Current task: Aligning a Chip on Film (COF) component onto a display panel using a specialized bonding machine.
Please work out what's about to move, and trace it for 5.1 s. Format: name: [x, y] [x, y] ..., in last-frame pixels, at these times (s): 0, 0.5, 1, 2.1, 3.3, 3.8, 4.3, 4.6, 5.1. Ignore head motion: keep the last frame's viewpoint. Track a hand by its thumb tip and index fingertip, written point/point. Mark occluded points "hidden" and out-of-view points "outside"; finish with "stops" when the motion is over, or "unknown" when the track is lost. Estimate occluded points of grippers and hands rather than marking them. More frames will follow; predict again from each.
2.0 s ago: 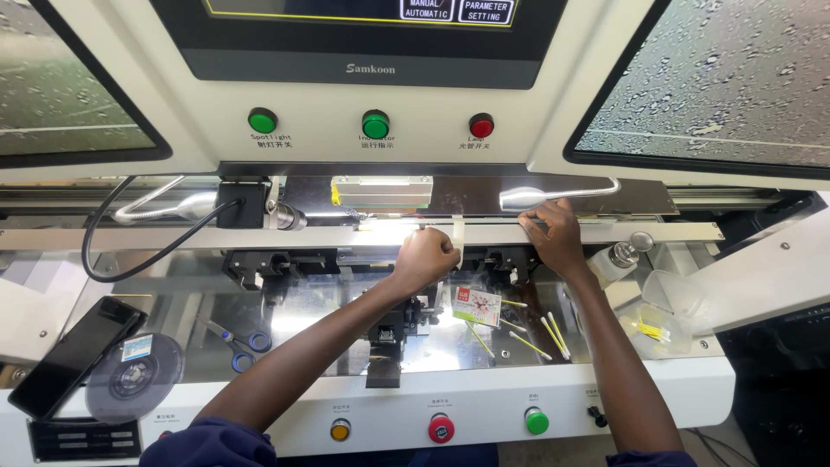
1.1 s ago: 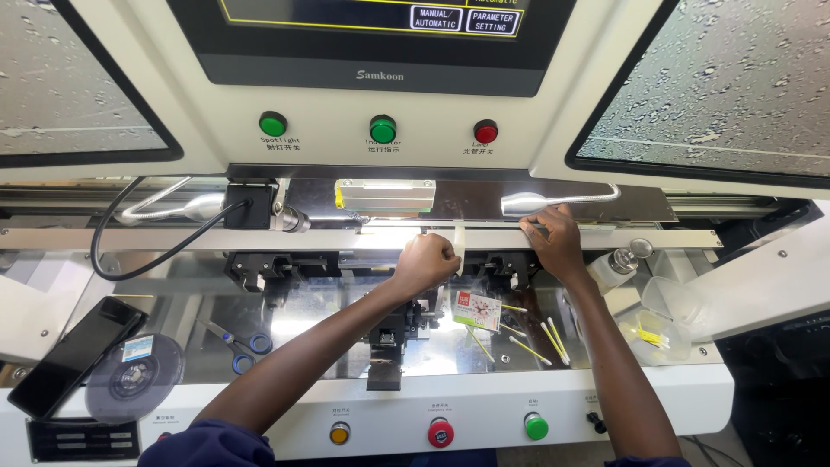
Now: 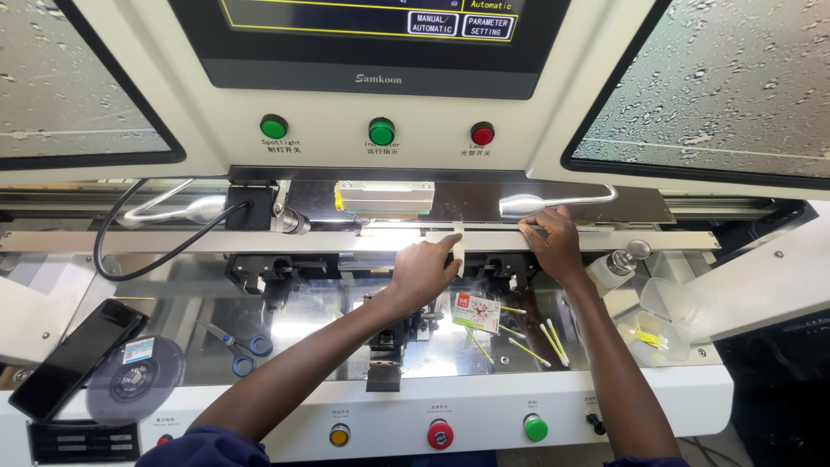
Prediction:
left hand: [458, 265]/[458, 243] [458, 264]/[458, 240] [458, 258]/[461, 243] [448, 265]/[454, 256] [358, 243]/[363, 232] [358, 243]/[363, 234] [359, 241]/[361, 235] [358, 240]/[359, 233] [359, 236]/[358, 226]
right hand: [522, 222]/[520, 225] [523, 222]/[521, 224] [522, 220]/[521, 224] [523, 222]/[520, 224] [523, 234]/[520, 231] [485, 233]/[482, 227] [479, 235]/[477, 228] [478, 229]/[475, 226] [480, 228]/[479, 227]

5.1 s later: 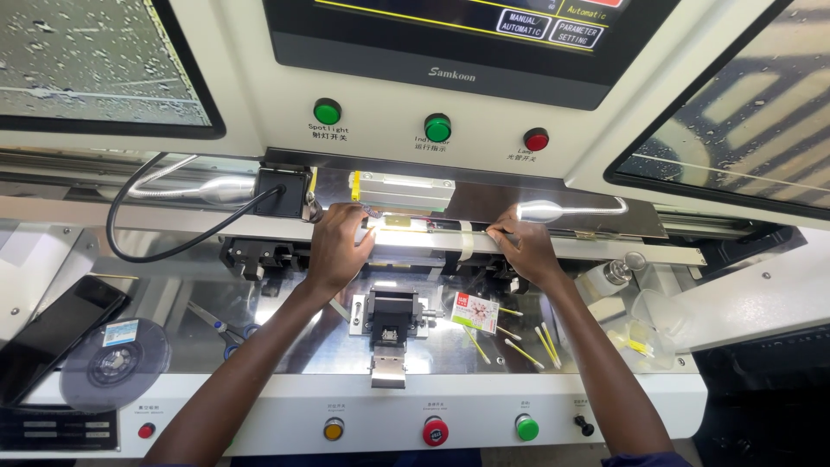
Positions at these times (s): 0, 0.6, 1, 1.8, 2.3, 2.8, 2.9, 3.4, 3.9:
strip of masking tape: [467, 240] [467, 240] [466, 240] [452, 220] [451, 226] [453, 226] [453, 224] [463, 227] [466, 226]
left hand: [371, 229]/[370, 219] [448, 279]/[463, 266] [452, 276]/[470, 248] [450, 261]/[463, 233] [449, 266]/[452, 241] [453, 253]/[452, 242] [466, 253]/[469, 236] [467, 240]/[467, 234] [466, 230]/[473, 218]

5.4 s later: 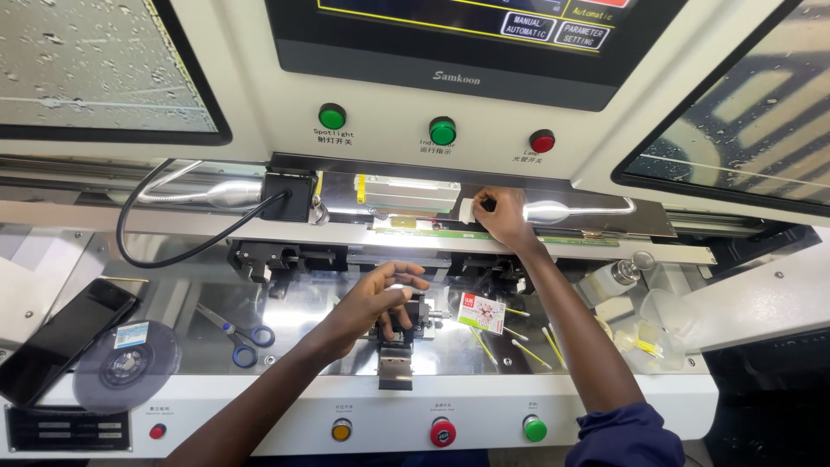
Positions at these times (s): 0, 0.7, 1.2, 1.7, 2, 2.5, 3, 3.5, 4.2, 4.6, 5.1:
dark glass display panel: [577, 221] [577, 221] [577, 221] [577, 221] [577, 221] [577, 221] [501, 214] stops
left hand: [409, 293]/[421, 275] [325, 348]/[343, 337] [299, 357]/[316, 348] [306, 340]/[320, 334] [355, 249]/[357, 244] [369, 226]/[368, 218] [366, 211]/[357, 213] [386, 207]/[387, 204] [280, 185]/[330, 188] [279, 185]/[321, 190] [280, 191]/[320, 196]
right hand: [473, 206]/[473, 206] [480, 190]/[494, 212] [490, 215]/[468, 208] [493, 225]/[485, 209] [509, 240]/[505, 228] [506, 237]/[503, 228] [526, 231]/[523, 226] [592, 262]/[591, 263] [569, 231]/[575, 227] stops

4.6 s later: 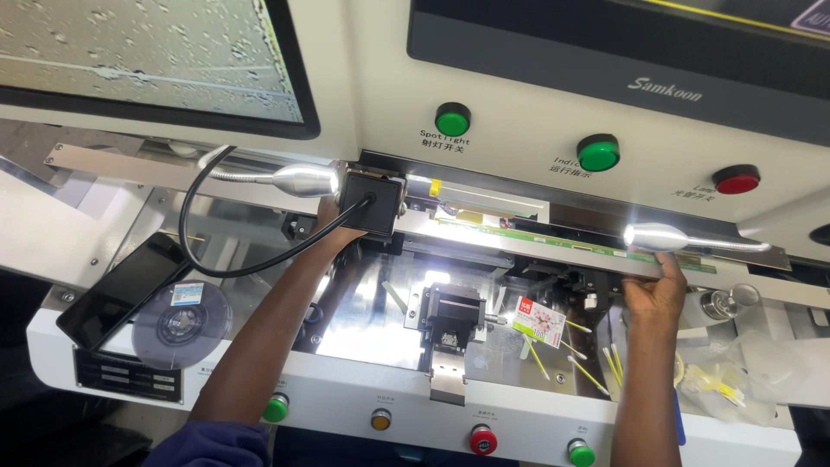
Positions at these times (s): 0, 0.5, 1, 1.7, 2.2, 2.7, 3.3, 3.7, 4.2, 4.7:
left hand: [339, 160]/[384, 172] [338, 166]/[381, 176] [366, 181]/[396, 179] [430, 217]/[431, 222] [432, 217]/[430, 220] [430, 217]/[429, 215] [421, 197]/[389, 195] [422, 199]/[391, 194] [420, 197]/[391, 195] [414, 196]/[392, 202]

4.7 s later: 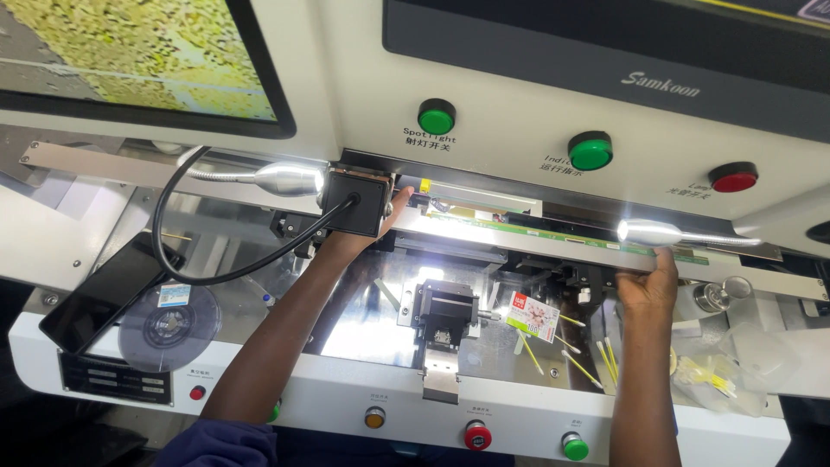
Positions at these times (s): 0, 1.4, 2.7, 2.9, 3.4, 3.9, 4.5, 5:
long green circuit board strip: [567, 239] [578, 241] [577, 239] [577, 239] [577, 239] [577, 239] [577, 238] [600, 242]
dark glass display panel: [577, 215] [595, 219] stops
left hand: [409, 190]/[386, 197] [441, 206]/[433, 208] [437, 207]/[433, 208] [433, 207]/[431, 206] [433, 205]/[432, 202] [434, 204]/[431, 201] [432, 208]/[432, 202] [404, 273]/[409, 267]
right hand: [656, 243]/[655, 238] [516, 246]/[516, 237] [507, 228]/[503, 217] [507, 229]/[504, 218] [507, 227]/[504, 217] [507, 227]/[505, 218] [507, 227]/[505, 216] [531, 245]/[531, 228]

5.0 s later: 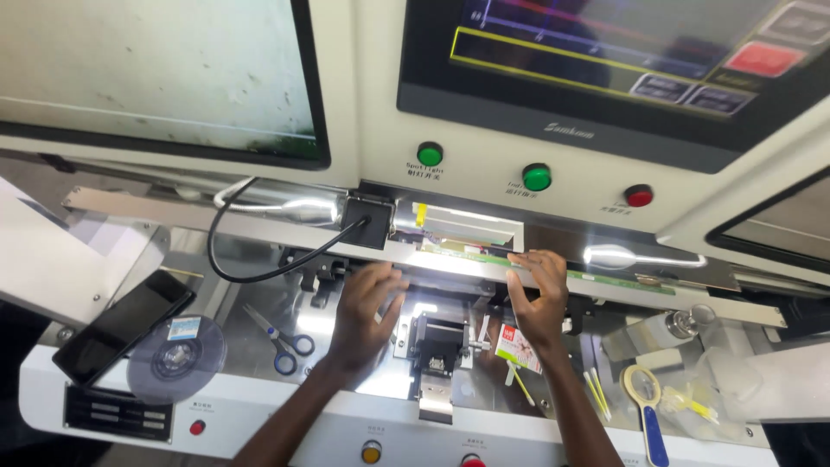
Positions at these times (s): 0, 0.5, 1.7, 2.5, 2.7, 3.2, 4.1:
left hand: [400, 297]/[404, 292] [369, 448]/[364, 443] [371, 452]/[365, 435] stops
right hand: [510, 273]/[508, 259] [520, 250]/[518, 234] [527, 233]/[533, 229] [528, 227]/[514, 227] stops

